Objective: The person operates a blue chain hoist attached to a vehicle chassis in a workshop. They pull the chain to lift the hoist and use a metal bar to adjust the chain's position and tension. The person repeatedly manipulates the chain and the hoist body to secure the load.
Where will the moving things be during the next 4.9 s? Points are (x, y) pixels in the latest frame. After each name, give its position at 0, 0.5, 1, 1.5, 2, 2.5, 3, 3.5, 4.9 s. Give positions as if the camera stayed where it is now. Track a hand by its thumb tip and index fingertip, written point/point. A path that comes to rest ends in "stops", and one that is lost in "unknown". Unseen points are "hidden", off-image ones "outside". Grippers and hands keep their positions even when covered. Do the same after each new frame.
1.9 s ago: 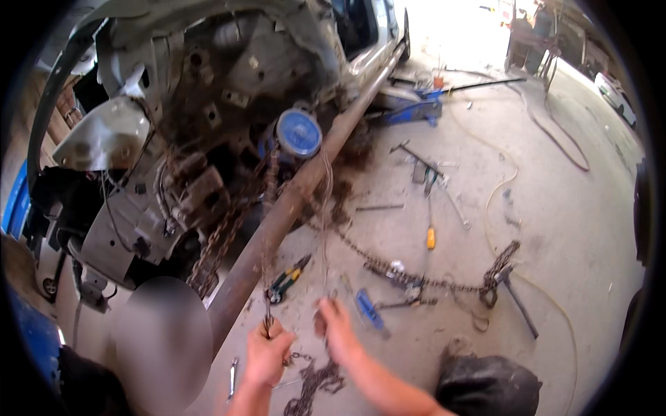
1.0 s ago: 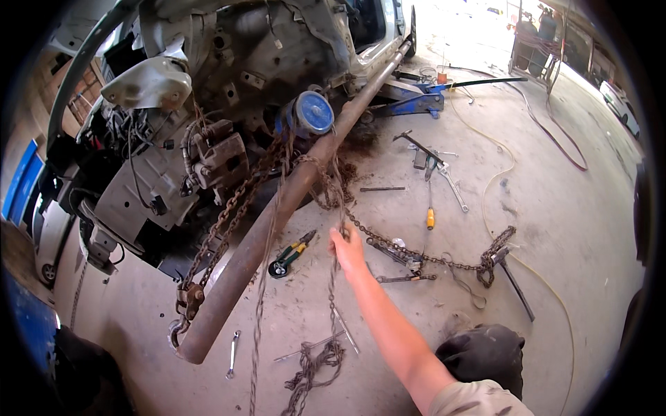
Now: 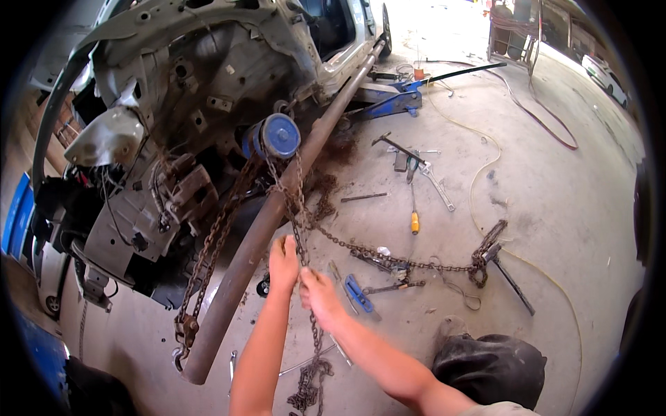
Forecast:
blue chain hoist: (277, 137) (277, 137) (277, 137) (277, 137) (272, 149) (270, 148) (269, 138) (264, 133) (274, 140)
hoist hand chain loop: (305, 268) (325, 255) (301, 308) (306, 267) (311, 204) (311, 204) (311, 204) (311, 204) (325, 205)
left hand: (291, 239)/(288, 239) (276, 224)/(282, 239) (294, 398)/(298, 398) (305, 355)/(296, 346) (311, 259)/(295, 246) (277, 173)/(254, 158) (263, 133)/(242, 138) (277, 144)/(248, 133) (286, 184)/(272, 189)
right hand: (307, 268)/(304, 283) (313, 313)/(316, 321) (305, 227)/(319, 226) (309, 237)/(323, 247) (291, 120)/(281, 140) (286, 117)/(263, 138) (285, 118)/(284, 145) (293, 140)/(286, 162) (327, 231)/(329, 238)

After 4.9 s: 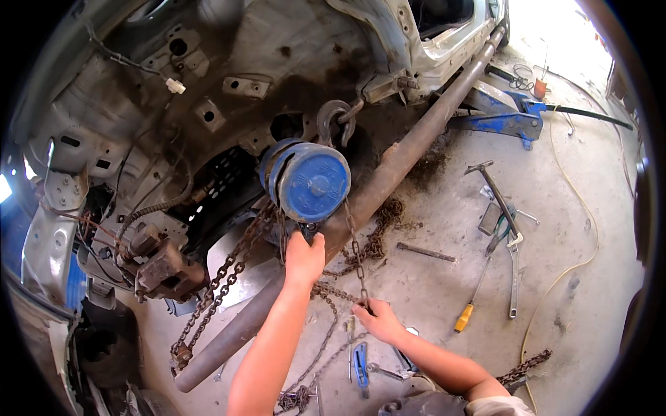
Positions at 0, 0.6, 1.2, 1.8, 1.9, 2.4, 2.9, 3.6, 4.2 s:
hoist hand chain loop: (359, 291) (315, 305) (252, 364) (289, 348) (300, 336) (326, 334) (329, 336) (341, 301) (337, 320)
left hand: (320, 238)/(303, 230) (323, 264)/(315, 261) (241, 394)/(243, 401) (283, 383)/(276, 386) (290, 377)/(283, 382) (327, 364)/(317, 369) (329, 362)/(324, 366) (335, 345)/(331, 341) (266, 318)/(261, 308)
right hand: (355, 308)/(355, 313) (287, 322)/(285, 326) (261, 374)/(255, 366) (397, 297)/(395, 292) (434, 292)/(435, 286) (469, 265)/(479, 253) (466, 243)/(478, 233) (344, 256)/(340, 250) (341, 257)/(340, 242)

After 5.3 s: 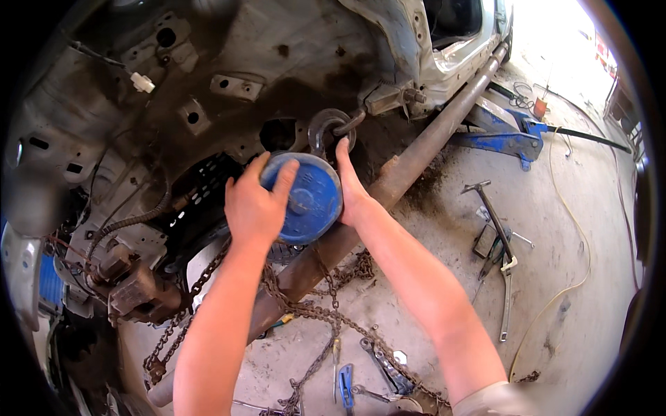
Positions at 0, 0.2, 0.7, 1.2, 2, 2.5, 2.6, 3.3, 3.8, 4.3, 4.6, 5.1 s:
blue chain hoist: (303, 198) (293, 186) (282, 190) (302, 185) (292, 187) (278, 194) stops
hoist hand chain loop: (331, 338) (331, 338) (331, 338) (331, 338) (331, 338) (296, 284) (288, 285) (292, 376) (248, 365) (275, 392) (247, 387) (250, 386)
left hand: (294, 164)/(266, 159) (277, 140)/(262, 159) (253, 150)/(241, 162) (273, 155)/(267, 159) (254, 144)/(254, 163) (269, 277)/(260, 272) (261, 284)/(261, 279) outside outside (228, 378)/(239, 358) (237, 391)/(244, 392) outside
right hand: (349, 138)/(295, 165) (340, 144)/(307, 174) (327, 159)/(324, 201) (331, 165)/(325, 209) (318, 199)/(327, 191) (286, 291)/(296, 257) (274, 310)/(282, 273) (256, 304)/(261, 293) (294, 352)/(277, 370) outside outside (261, 412)/(256, 395)

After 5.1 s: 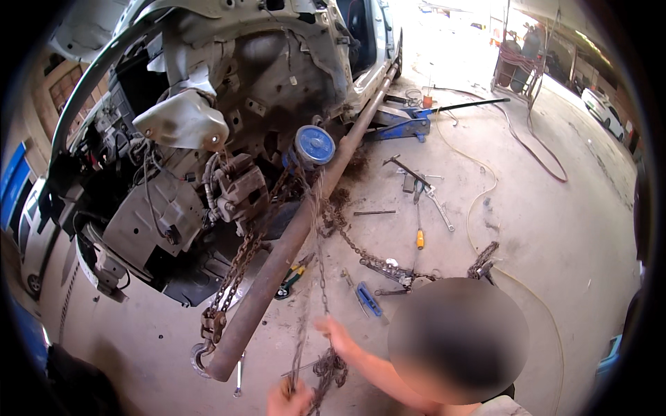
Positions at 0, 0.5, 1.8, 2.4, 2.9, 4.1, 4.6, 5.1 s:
hoist hand chain loop: (308, 302) (317, 279) (308, 303) (282, 310) (296, 317) (290, 315) (307, 308) (284, 335)
left hand: (300, 387)/(303, 388) (296, 377)/(297, 381) (298, 415)/(293, 415) (309, 353)/(297, 359) outside outside (329, 238)/(326, 249) outside
right hand: (327, 319)/(312, 321) (328, 264)/(314, 275) (318, 300)/(301, 310) (275, 403)/(271, 407) (293, 373)/(279, 379) (283, 383)/(269, 382) (315, 333)/(311, 357) outside

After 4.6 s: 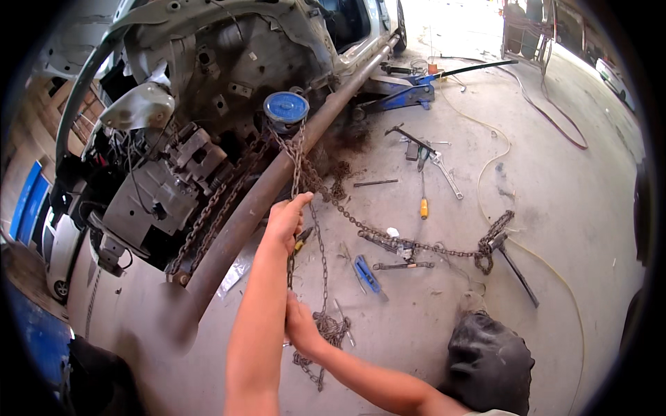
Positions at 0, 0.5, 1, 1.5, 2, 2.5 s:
hoist hand chain loop: (290, 276) (267, 309) (298, 285) (263, 317) (284, 284) (293, 276)
left hand: (304, 198)/(302, 210) outside (281, 266)/(296, 277) (276, 363)/(263, 362) (286, 392)/(282, 383) (309, 216)/(297, 215)
right hand: (289, 300)/(286, 327) outside (294, 286)/(286, 304) (262, 412)/outside (274, 345)/(263, 340) (290, 304)/(291, 326)

